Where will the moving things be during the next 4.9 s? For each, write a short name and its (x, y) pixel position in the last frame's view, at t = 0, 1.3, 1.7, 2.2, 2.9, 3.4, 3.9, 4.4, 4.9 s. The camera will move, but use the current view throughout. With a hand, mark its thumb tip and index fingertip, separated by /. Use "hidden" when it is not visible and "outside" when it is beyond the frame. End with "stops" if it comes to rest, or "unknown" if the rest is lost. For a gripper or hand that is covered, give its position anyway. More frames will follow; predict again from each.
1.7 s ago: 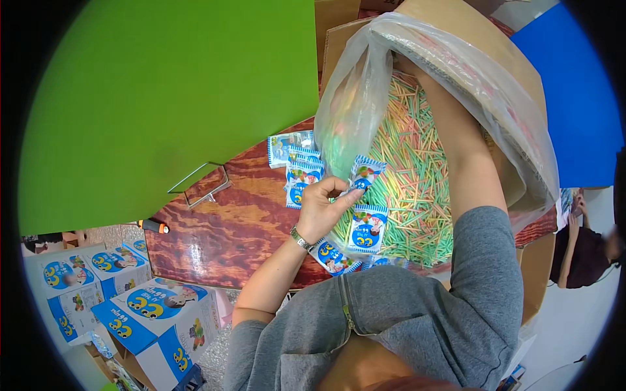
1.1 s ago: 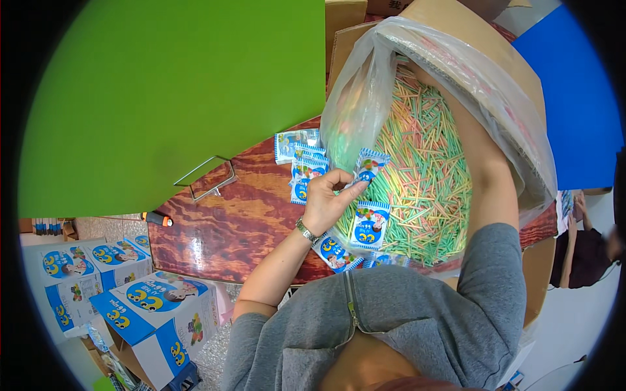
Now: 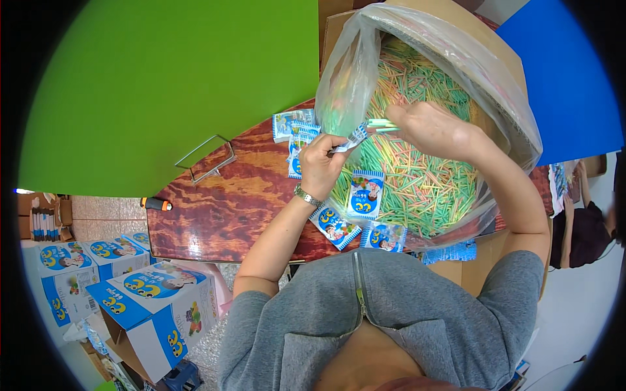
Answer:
blue and white candy packet: (353, 139) (345, 146) (304, 166) (307, 158) (301, 160) stops
blue and white candy packet: (365, 195) (365, 195) (365, 195) (366, 189) (372, 146) (352, 150) (354, 149) (358, 150) (374, 107)
left hand: (351, 146)/(341, 143) (355, 157)/(352, 141) (302, 169)/(299, 166) (317, 165)/(311, 151) (368, 160)/(356, 163) (353, 166)/(342, 168) (352, 166)/(346, 166) (357, 166)/(348, 167) (380, 123)/(380, 119)
right hand: (404, 132)/(405, 124) (364, 137)/(333, 104) (365, 171)/(359, 152) (377, 176)/(376, 169) (376, 136)/(373, 127) (391, 48)/(394, 42) (394, 43)/(397, 37) (396, 45)/(398, 37) (404, 116)/(404, 125)

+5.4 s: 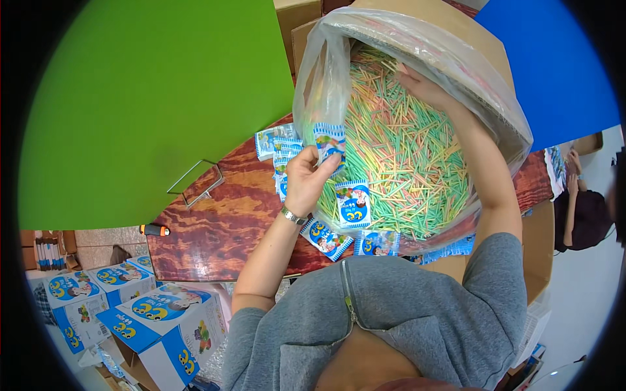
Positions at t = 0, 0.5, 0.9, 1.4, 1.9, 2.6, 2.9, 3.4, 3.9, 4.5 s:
blue and white candy packet: (330, 147) (326, 154) (323, 156) (333, 144) (328, 157) (319, 162) (304, 167) (290, 185) (281, 186) (281, 186)
blue and white candy packet: (353, 204) (353, 204) (353, 204) (353, 204) (353, 204) (353, 204) (353, 204) (348, 194) (353, 171) (343, 161)
bunch of pastel candy sticks: (397, 68) (388, 87) (380, 105) (366, 134) (355, 137) hidden hidden hidden hidden hidden
left hand: (336, 156)/(331, 161) (332, 166)/(331, 164) (333, 167)/(331, 167) (340, 156)/(340, 149) (328, 169)/(318, 169) (326, 170)/(320, 162) (303, 178)/(305, 175) (286, 185)/(276, 173) (352, 176)/(354, 175) (346, 174)/(333, 179)
right hand: (389, 79)/(387, 75) (361, 62)/(367, 65) (374, 74)/(378, 73) (362, 140)/(360, 150) (358, 148)/(373, 142) (344, 159)/(337, 133) (351, 168)/(348, 147) (367, 180)/(360, 172) (357, 162)/(357, 155) (359, 39)/(362, 33)

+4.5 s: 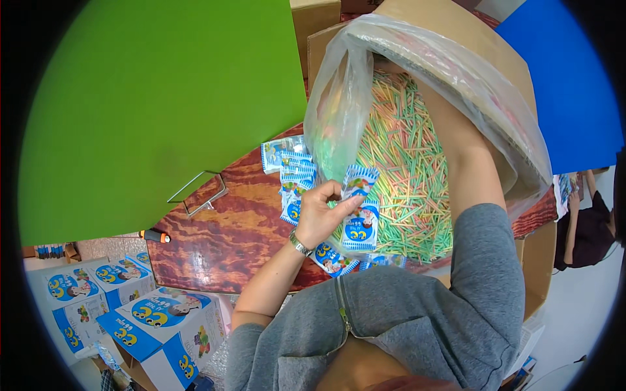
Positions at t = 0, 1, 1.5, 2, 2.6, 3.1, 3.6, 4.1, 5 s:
blue and white candy packet: (358, 185) (355, 176) (354, 168) (342, 173) (303, 206) (294, 211) stops
blue and white candy packet: (359, 226) (359, 226) (359, 226) (359, 226) (359, 226) (353, 213) (360, 189) (356, 188) (364, 181)
bunch of pastel candy sticks: hidden (400, 85) (382, 154) hidden hidden hidden hidden hidden hidden
left hand: (360, 199)/(346, 203) (358, 189)/(343, 191) (353, 178)/(341, 177) (341, 184)/(336, 174) (294, 213)/(295, 204) (350, 219)/(347, 200) (357, 193)/(362, 190) (358, 190)/(355, 190) (364, 198)/(349, 201)
right hand: (382, 45)/(386, 38) (398, 89)/(399, 95) (392, 164)/(389, 154) (370, 188)/(369, 154) (372, 208)/(373, 197) (372, 195)/(371, 189) (372, 177)/(375, 168) (369, 178)/(368, 168) (387, 62)/(383, 36)

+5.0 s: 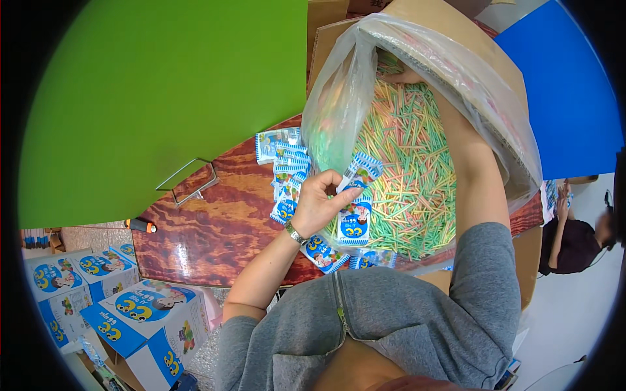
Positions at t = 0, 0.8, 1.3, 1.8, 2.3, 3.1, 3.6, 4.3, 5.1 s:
blue and white candy packet: (359, 176) (354, 174) (371, 132) (366, 134) (341, 167) (356, 175) (356, 176) (354, 170) (348, 177)
bunch of pastel candy sticks: hidden hidden (396, 161) (393, 168) (399, 170) (408, 172) (384, 174) hidden hidden
left hand: (359, 192)/(344, 194) (353, 191)/(339, 194) (375, 148)/(378, 143) (371, 148)/(370, 148) (349, 184)/(345, 183) (358, 190)/(349, 191) (352, 191)/(342, 184) (357, 183)/(350, 178) (351, 190)/(345, 185)
right hand: (388, 62)/(386, 36) (396, 62)/(397, 41) (395, 159)/(388, 166) (389, 177)/(389, 180) (380, 208)/(383, 201) (404, 183)/(396, 188) (397, 182)/(400, 168) (384, 161)/(384, 149) (414, 190)/(415, 184)

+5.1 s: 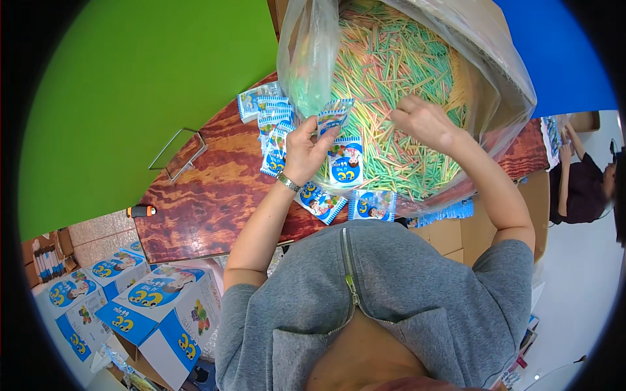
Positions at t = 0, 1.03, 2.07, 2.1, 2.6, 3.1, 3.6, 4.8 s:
blue and white candy packet: (333, 119) (352, 117) (346, 120) (346, 121) (342, 129) (344, 148) (315, 160) (288, 157)
bunch of pastel candy sticks: hidden (374, 79) (337, 110) (339, 114) hidden hidden hidden hidden
left hand: (336, 130)/(330, 126) (350, 132)/(344, 127) (354, 131)/(347, 124) (354, 131)/(347, 124) (347, 137)/(344, 124) (337, 151)/(343, 129) (315, 161)/(309, 141) (286, 169)/(279, 161)
right hand: (404, 125)/(403, 118) (372, 85)/(368, 77) (356, 102)/(344, 92) (357, 102)/(345, 92) (358, 121)/(339, 110) (357, 144)/(346, 124) (342, 152)/(320, 138) (357, 157)/(354, 135)

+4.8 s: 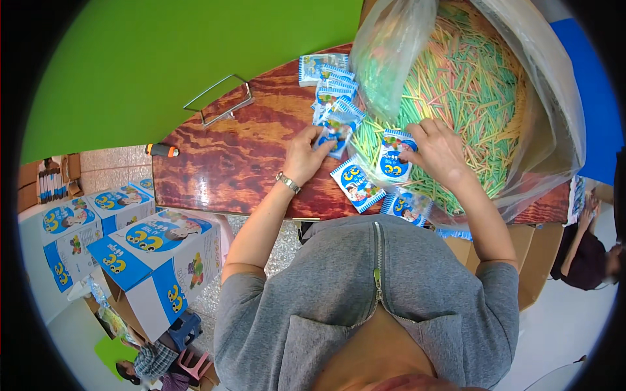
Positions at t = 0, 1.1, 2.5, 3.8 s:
blue and white candy packet: (336, 134) (336, 115) stops
blue and white candy packet: (395, 156) (395, 156) (403, 104) (405, 118)
left hand: (332, 145)/(326, 135) (352, 123)/(321, 89) (399, 121)/(390, 122) (400, 130)/(393, 132)
right hand: (408, 155)/(412, 133) (421, 139)/(415, 125) (468, 30)/(464, 25) (462, 57)/(469, 49)

